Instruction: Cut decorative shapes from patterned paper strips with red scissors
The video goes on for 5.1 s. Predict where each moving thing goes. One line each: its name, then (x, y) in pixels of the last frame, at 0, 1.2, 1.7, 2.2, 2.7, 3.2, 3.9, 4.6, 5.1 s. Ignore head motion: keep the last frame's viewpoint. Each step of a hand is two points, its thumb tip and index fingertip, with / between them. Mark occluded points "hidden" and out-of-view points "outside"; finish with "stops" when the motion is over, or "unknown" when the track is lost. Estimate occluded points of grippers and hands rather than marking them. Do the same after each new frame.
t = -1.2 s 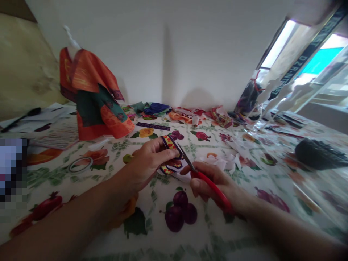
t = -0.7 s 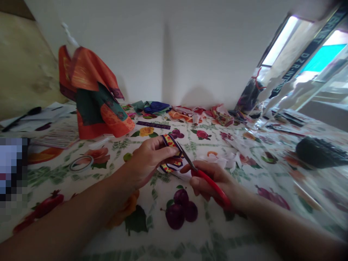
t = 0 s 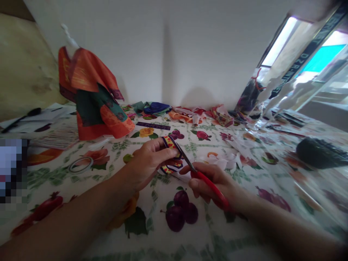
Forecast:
right hand: (187, 182)/(191, 190) (187, 181)/(181, 180) (188, 181)/(180, 178) (187, 182)/(189, 191) (188, 182)/(181, 181) (186, 182)/(183, 185) (187, 183)/(179, 179) (186, 182)/(182, 185) (185, 182)/(179, 181)

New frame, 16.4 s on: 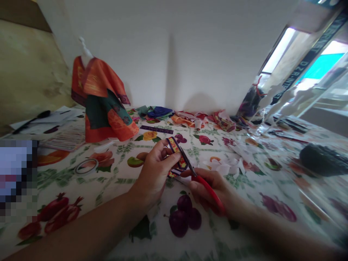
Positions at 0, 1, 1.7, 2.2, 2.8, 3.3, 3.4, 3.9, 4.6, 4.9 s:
red-handled scissors: (196, 178) (196, 177) (203, 171) (243, 140) (294, 130) (233, 143) (231, 146) (236, 149) (224, 166) (224, 154)
purple and yellow patterned paper strip: (178, 158) (178, 158) (180, 157) (179, 153) (174, 157) (183, 155) (194, 153) (206, 156) (194, 167) (187, 162)
left hand: (185, 153)/(178, 147) (185, 152)/(179, 146) (187, 152)/(180, 145) (187, 152)/(180, 141) (175, 147)/(169, 137) (193, 137)/(182, 124) (207, 139)/(192, 125) (204, 141)/(193, 142) (220, 166)/(217, 174) (217, 181)/(207, 185)
right hand: (186, 183)/(182, 186) (186, 183)/(183, 188) (189, 173)/(188, 178) (237, 132)/(224, 136) (315, 104)/(286, 117) (222, 135)/(217, 134) (220, 151)/(210, 137) (227, 165)/(218, 143) (213, 187)/(206, 159) (212, 165)/(205, 151)

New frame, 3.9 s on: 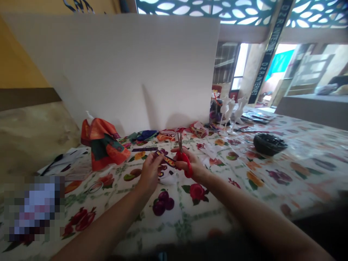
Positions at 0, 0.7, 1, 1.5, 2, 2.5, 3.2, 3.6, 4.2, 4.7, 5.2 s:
red-handled scissors: (181, 154) (174, 166) (177, 159) (173, 170) (170, 170) (172, 170) (167, 177) stops
purple and yellow patterned paper strip: (167, 162) (159, 170) (156, 169) (152, 168) (153, 167) (154, 166) (155, 169) stops
left hand: (165, 153)/(161, 156) (173, 167)/(177, 172) (172, 175)/(171, 180) (163, 171)/(162, 178) (163, 177)/(164, 175) (166, 177)/(165, 179) (159, 168)/(160, 172) (157, 167)/(158, 170) stops
right hand: (174, 165)/(173, 153) (166, 178)/(165, 164) (168, 167)/(168, 160) (165, 174)/(163, 173) (161, 180)/(162, 171) (165, 182)/(163, 170) (161, 182)/(163, 186) stops

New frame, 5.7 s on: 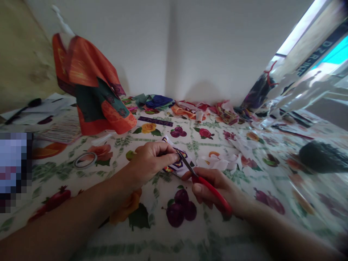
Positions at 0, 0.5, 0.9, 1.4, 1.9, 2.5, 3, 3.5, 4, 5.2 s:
purple and yellow patterned paper strip: (176, 161) (176, 161) (176, 161) (176, 161) (176, 161) (176, 161) (175, 161) (173, 160) (172, 164) (178, 169)
left hand: (182, 156)/(180, 160) (181, 156)/(179, 160) (181, 155)/(179, 159) (180, 155)/(180, 158) (181, 155)/(180, 159) (181, 156)/(180, 159) (182, 153)/(178, 158) (181, 150)/(178, 148) (183, 153)/(180, 153) (187, 159)/(181, 159)
right hand: (189, 188)/(182, 184) (189, 187)/(182, 185) (188, 187)/(182, 185) (189, 187)/(182, 185) (189, 187)/(182, 185) (188, 186)/(182, 186) (187, 182)/(183, 183) (188, 179)/(183, 181) (187, 182)/(183, 179) (188, 178)/(192, 190)

